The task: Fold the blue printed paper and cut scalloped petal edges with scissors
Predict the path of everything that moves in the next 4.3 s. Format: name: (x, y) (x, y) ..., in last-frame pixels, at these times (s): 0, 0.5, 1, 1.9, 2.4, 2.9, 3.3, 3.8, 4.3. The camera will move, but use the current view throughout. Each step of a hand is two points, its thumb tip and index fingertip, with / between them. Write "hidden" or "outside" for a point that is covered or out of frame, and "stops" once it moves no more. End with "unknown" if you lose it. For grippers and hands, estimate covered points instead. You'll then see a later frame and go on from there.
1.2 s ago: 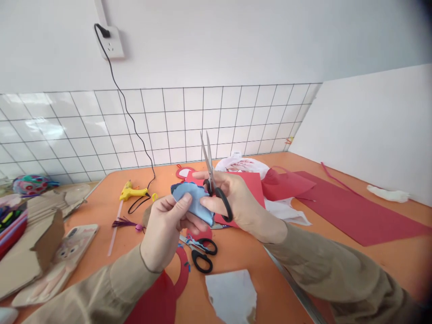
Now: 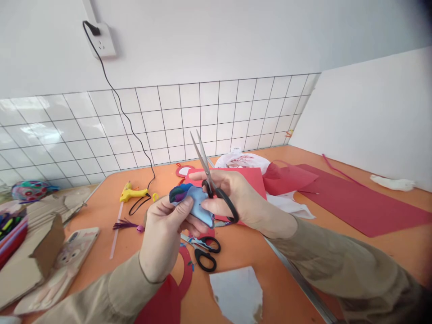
blue printed paper: (194, 203) (190, 199) (180, 189) (180, 188) (179, 188) (186, 193) (199, 209) (203, 206) (209, 212)
black-handled scissors: (210, 178) (217, 169) (204, 196) (199, 195) (199, 195) (212, 180) (215, 176) stops
left hand: (200, 198)/(197, 216) (192, 194)/(191, 209) (179, 185)/(181, 201) (179, 184)/(182, 195) (178, 184)/(181, 196) (186, 192)/(189, 203) (203, 200)/(202, 218) (203, 201)/(204, 213) (209, 209)/(201, 229)
right hand: (203, 207)/(189, 183) (204, 191)/(200, 177) (196, 213)/(203, 211) (186, 218)/(200, 214) (186, 217)/(200, 212) (192, 205)/(192, 175) (198, 202)/(196, 175) (202, 201)/(196, 179) (206, 202)/(197, 179)

